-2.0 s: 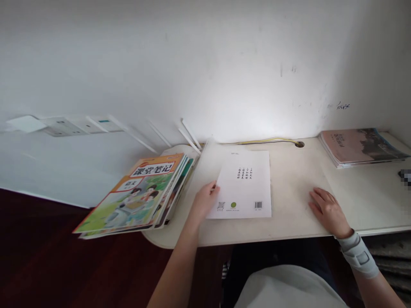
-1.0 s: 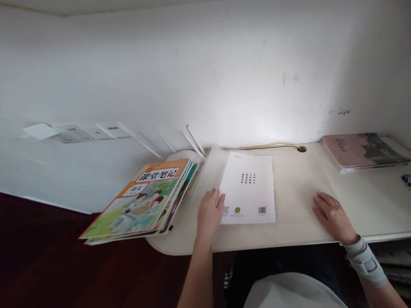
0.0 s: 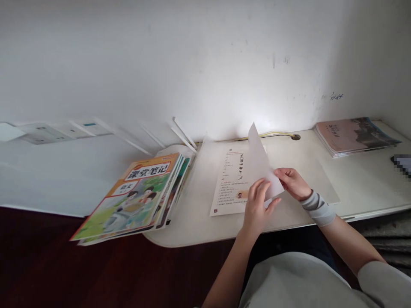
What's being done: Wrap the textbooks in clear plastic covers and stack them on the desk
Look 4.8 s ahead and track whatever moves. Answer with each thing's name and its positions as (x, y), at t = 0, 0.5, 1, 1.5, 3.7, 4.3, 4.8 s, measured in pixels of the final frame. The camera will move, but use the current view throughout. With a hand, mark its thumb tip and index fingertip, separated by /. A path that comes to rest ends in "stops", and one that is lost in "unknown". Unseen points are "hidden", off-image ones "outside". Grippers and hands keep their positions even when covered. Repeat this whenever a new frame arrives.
illustrated textbook with white back cover: (244, 179) (250, 176) (256, 176) (261, 177) (266, 176) (259, 177) (262, 180)
left hand: (277, 197)/(271, 184) (278, 193)/(289, 184) (304, 196)/(307, 190) (305, 197)/(306, 188) (295, 158)/(294, 160) (293, 145)/(290, 144) (297, 145)/(291, 142)
right hand: (275, 171)/(273, 180) (300, 176)/(298, 175) (320, 183)/(316, 174) (315, 184)/(316, 174) (307, 167)/(304, 164) (303, 167)/(302, 162) (296, 160)/(298, 152)

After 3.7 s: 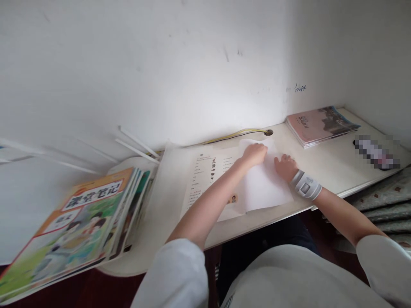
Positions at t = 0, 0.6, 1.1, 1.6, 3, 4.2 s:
left hand: (267, 155)/(267, 157) (266, 142)/(263, 141) (270, 141)/(265, 139) (267, 140)/(263, 141) (255, 204)/(265, 191) (271, 202)/(279, 193)
right hand: (279, 163)/(277, 160) (277, 163)/(276, 157) (270, 156)/(272, 148) (265, 156)/(268, 149) (274, 160)/(273, 154) (280, 161)/(286, 150)

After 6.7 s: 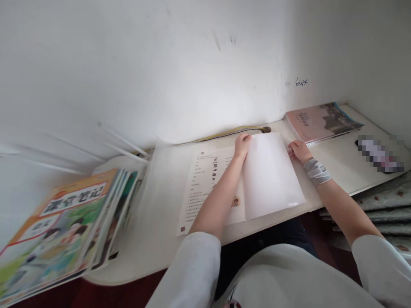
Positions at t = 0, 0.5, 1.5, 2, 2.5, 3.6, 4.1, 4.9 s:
left hand: (250, 138)/(252, 140) (250, 136)/(253, 138) (266, 220)/(273, 200) (186, 195)/(188, 183) (186, 198)/(192, 188) (193, 197)/(193, 184) (267, 212)/(273, 207) (271, 211)/(278, 207)
right hand: (290, 145)/(287, 147) (284, 143)/(285, 146) (288, 143)/(288, 147) (250, 183)/(246, 179) (243, 188)/(245, 184) (274, 169)/(270, 162) (311, 192)/(310, 178) (331, 183)/(325, 174)

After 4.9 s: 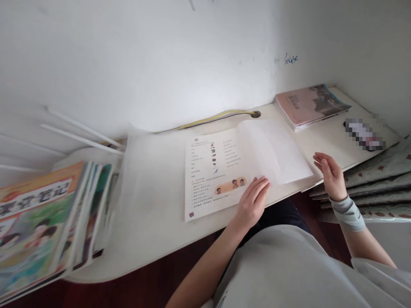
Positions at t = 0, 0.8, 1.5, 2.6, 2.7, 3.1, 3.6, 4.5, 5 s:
illustrated textbook with white back cover: (243, 166) (236, 164) (241, 169) (271, 166) (270, 166) stops
clear plastic book cover: (223, 169) (216, 169) (216, 169) (218, 182) (220, 181) (220, 179) stops
left hand: (265, 193)/(272, 187) (176, 184)/(175, 184) (136, 142)/(153, 146) (132, 197)/(129, 197) (133, 204)/(120, 194) (249, 184)/(239, 168) (259, 193)/(240, 172) stops
right hand: (322, 162)/(315, 154) (277, 152)/(274, 149) (285, 154)/(282, 153) (287, 155)/(291, 158) (286, 157)/(293, 158) (283, 158)/(291, 159) (285, 156)/(295, 158) (295, 164)/(291, 155) (295, 162)/(295, 149)

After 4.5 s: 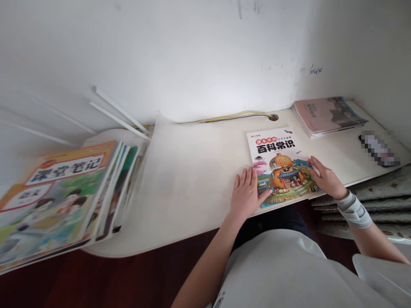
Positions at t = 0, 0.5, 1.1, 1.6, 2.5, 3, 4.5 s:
illustrated textbook with white back cover: (282, 167) (282, 166) (285, 164) (277, 163) (273, 164) (277, 163) (279, 163)
left hand: (269, 190)/(255, 169) (269, 190)/(255, 169) (270, 189)/(263, 170) (236, 204)/(217, 187) (232, 202)/(225, 189) (226, 204)/(229, 194) (245, 212)/(249, 204)
right hand: (309, 169)/(306, 160) (310, 167)/(310, 155) (276, 176)/(274, 149) (253, 184)/(246, 165) (244, 189)/(240, 171) (256, 181)/(253, 166) (260, 181)/(258, 163)

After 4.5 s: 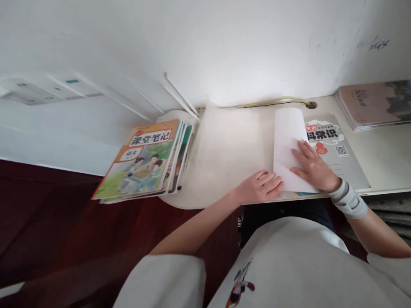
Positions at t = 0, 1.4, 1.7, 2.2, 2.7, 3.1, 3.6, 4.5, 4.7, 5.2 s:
illustrated textbook with white back cover: (315, 152) (315, 152) (316, 152) (316, 153) (315, 153) (304, 155) (302, 157) (304, 156) (303, 156) (300, 156)
left hand: (276, 193)/(280, 188) (262, 146)/(261, 152) (261, 149)/(264, 152) (260, 166)/(263, 146) (256, 155)/(259, 153) (256, 157)/(260, 147) (279, 198)/(274, 177) (285, 196)/(277, 176) (290, 201)/(283, 180) (284, 201)/(289, 198)
right hand: (293, 167)/(292, 150) (285, 187)/(280, 178) (285, 188)/(280, 178) (285, 188)/(280, 178) (285, 185)/(278, 177) (272, 194)/(266, 186) (276, 160)/(270, 153) (270, 132)/(272, 125) (268, 128)/(268, 120) (271, 123)/(271, 117)

